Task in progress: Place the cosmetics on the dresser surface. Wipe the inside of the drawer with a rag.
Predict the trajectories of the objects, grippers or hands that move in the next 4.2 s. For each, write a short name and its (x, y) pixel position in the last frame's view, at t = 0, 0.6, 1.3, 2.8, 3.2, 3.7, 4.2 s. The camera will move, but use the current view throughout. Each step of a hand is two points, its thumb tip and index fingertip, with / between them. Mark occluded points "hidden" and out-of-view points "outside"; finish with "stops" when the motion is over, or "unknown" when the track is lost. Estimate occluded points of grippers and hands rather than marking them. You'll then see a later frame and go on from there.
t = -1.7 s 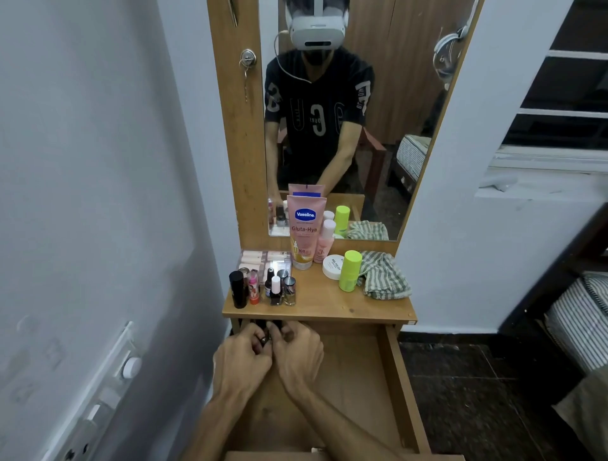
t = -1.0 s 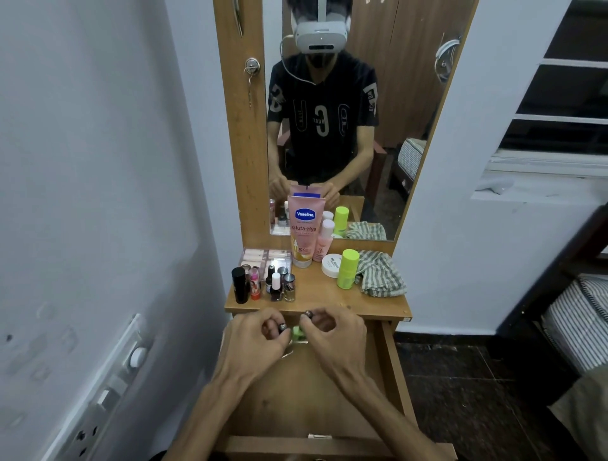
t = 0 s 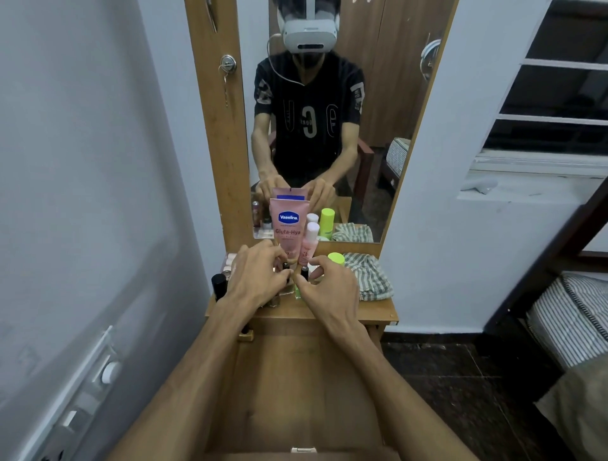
green striped rag: (369, 277) (369, 277) (369, 277) (369, 277) (357, 278) (366, 287) (382, 349)
yellow nail polish bottle: (246, 334) (246, 334) (239, 330) (300, 296) stops
left hand: (294, 266)/(289, 255) (249, 353)/(245, 355) (247, 325)/(242, 327) (282, 334)/(288, 332) (280, 357)/(287, 355) (285, 358)/(291, 356) (269, 360)/(275, 357)
right hand: (297, 270)/(307, 262) (277, 342)/(274, 339) (289, 346)/(286, 342) (362, 274)/(358, 275) (351, 253)/(372, 261) (374, 272)/(379, 270) (385, 307)/(376, 303)

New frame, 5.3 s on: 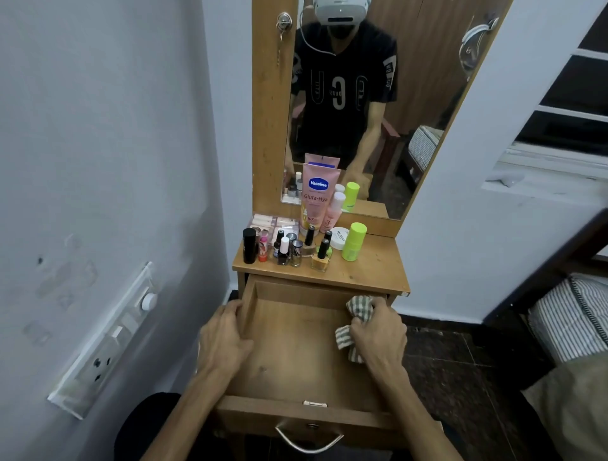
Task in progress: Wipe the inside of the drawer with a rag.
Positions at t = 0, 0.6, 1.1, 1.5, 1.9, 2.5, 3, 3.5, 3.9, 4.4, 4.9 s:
green striped rag: (353, 325) (278, 324) (258, 378) (332, 370) (357, 381) (353, 323) (327, 379) (278, 300) (241, 307) (225, 402) (322, 411)
left hand: (249, 337)/(242, 300) (263, 330)/(247, 302) (251, 332)/(243, 304) (256, 338)/(250, 307) (254, 340)/(253, 319) (251, 340)/(257, 324) (250, 338)/(257, 320) (229, 318)/(237, 303) (217, 317)/(231, 306) (238, 325)/(249, 325) (299, 358)/(311, 359)
right hand: (358, 317)/(369, 306) (283, 321)/(283, 319) (257, 374)/(260, 368) (296, 386)/(309, 381) (332, 354)/(330, 354) (338, 334)/(334, 315) (315, 359)/(328, 343) (285, 295)/(276, 287) (254, 310)/(236, 312) (231, 385)/(240, 403) (312, 404)/(306, 395)

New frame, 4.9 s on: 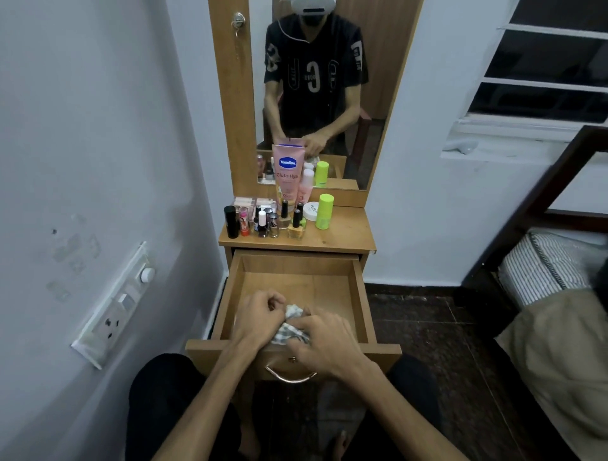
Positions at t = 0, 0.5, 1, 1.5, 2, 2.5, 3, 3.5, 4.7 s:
green striped rag: (290, 326) (394, 318) (344, 269) (365, 332) (337, 369) (362, 371) (241, 359) (214, 359) (373, 351)
left hand: (280, 308)/(289, 307) (345, 317)/(348, 314) (342, 296)/(341, 287) (332, 306)/(336, 299) (289, 319)/(296, 318) (284, 325)/(296, 326) (268, 323)/(277, 334) (250, 322)/(258, 324) (251, 318)/(254, 327)
right hand: (290, 337)/(286, 333) (396, 315)/(386, 312) (351, 279)/(345, 270) (366, 315)/(362, 328) (325, 385)/(335, 370) (347, 390)/(357, 377) (230, 382)/(237, 357) (213, 389)/(208, 377) (374, 375)/(368, 357)

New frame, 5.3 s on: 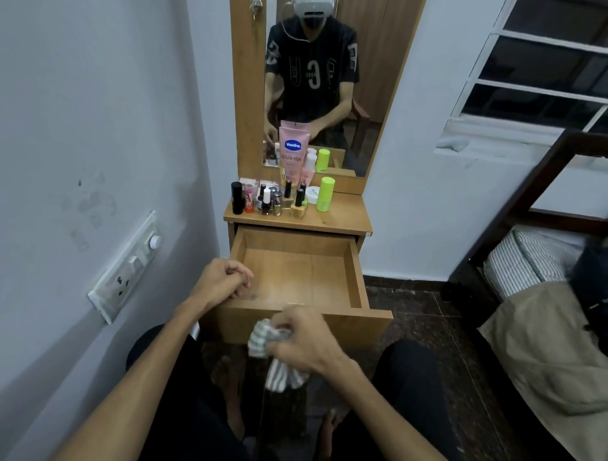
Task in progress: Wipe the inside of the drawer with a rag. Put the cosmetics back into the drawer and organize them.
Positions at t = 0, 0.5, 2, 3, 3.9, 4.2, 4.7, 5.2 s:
green striped rag: (273, 354) (357, 219) (346, 200) (346, 195) (356, 199) stops
green nail polish bottle: (304, 200) (304, 200) (304, 200) (304, 200) (302, 196) (301, 195) (308, 201) (319, 254)
yellow nail polish bottle: (298, 207) (298, 207) (298, 207) (298, 207) (296, 206) (302, 212) (329, 222) (338, 251)
left hand: (243, 276)/(253, 280) (269, 256)/(279, 259) (270, 263)/(279, 264) (268, 264)/(277, 266) (288, 186)/(292, 182) (299, 180)/(301, 176) (311, 191)/(311, 190) (323, 241)/(321, 238)
right hand: (269, 344)/(276, 346) (370, 213)/(372, 211) (356, 200)/(351, 197) (350, 204)/(345, 200) (292, 189)/(297, 186) (302, 195)/(307, 197) (334, 206)/(333, 203) (340, 239)/(342, 237)

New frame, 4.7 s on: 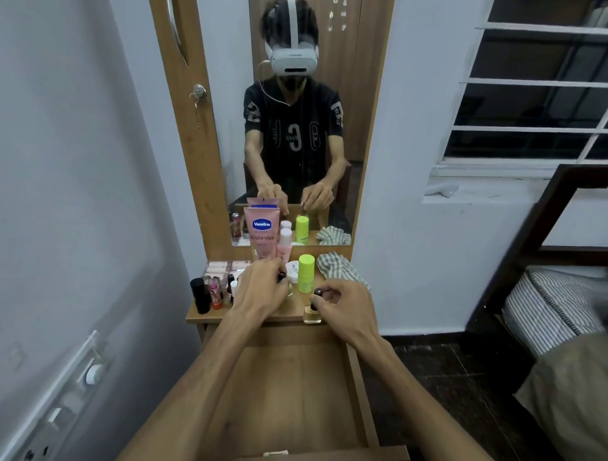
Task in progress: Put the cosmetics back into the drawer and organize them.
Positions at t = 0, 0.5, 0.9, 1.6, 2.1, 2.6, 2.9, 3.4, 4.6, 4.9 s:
green nail polish bottle: (287, 285) (307, 349) (319, 342) (320, 341) (321, 340) (324, 343) (336, 336) (334, 336) (339, 339) (339, 337)
yellow nail polish bottle: (313, 312) (330, 342) (331, 341) (331, 342) (330, 342) (335, 342) (340, 356) (339, 357) stops
left hand: (286, 279)/(286, 278) (308, 341)/(304, 336) (317, 335)/(315, 334) (320, 337)/(318, 330) (319, 337)/(318, 328) (321, 337)/(321, 326) (334, 336)/(338, 325) (334, 335)/(333, 325) (340, 341)/(342, 331) (336, 339)/(338, 331)
right hand: (314, 297)/(313, 294) (329, 333)/(330, 329) (334, 337)/(338, 339) (340, 341)/(339, 339) (337, 350)/(339, 343) (339, 329)/(343, 331) (341, 338)/(348, 344) (337, 340)/(345, 345) stops

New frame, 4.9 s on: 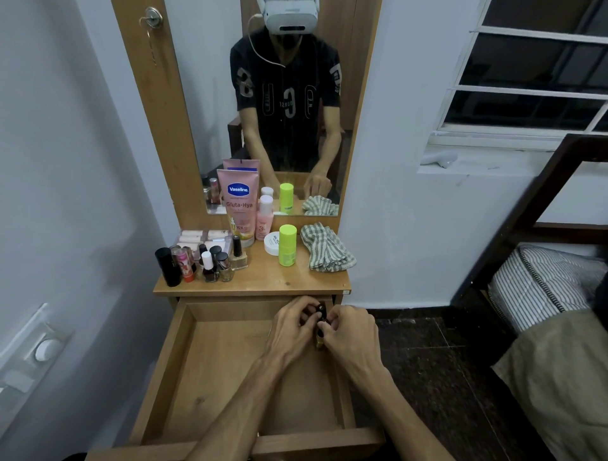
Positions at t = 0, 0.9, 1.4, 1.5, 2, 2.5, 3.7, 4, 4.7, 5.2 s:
beige nail polish bottle: (238, 256) (238, 256) (238, 256) (238, 256) (238, 252) (251, 258) (324, 345) (322, 349) (322, 350) (324, 342)
dark glitter nail polish bottle: (224, 267) (224, 267) (224, 267) (224, 267) (222, 264) (235, 272) (305, 336) (306, 329) (308, 317) (308, 314)
left hand: (316, 314)/(319, 306) (308, 325)/(315, 321) (293, 316)/(296, 315) (283, 310)/(284, 309) (228, 263)/(216, 247) (241, 269)/(230, 266) (309, 345)/(312, 336) (308, 336)/(311, 324) (308, 320)/(309, 315) (303, 321)/(307, 310)
right hand: (318, 319)/(326, 323) (322, 321)/(320, 312) (313, 315)/(314, 301) (303, 302)/(300, 294) (236, 241)/(231, 225) (247, 252)/(256, 259) (321, 343)/(328, 343) (320, 347)/(324, 332) (325, 343)/(323, 331) (319, 340)/(320, 318)

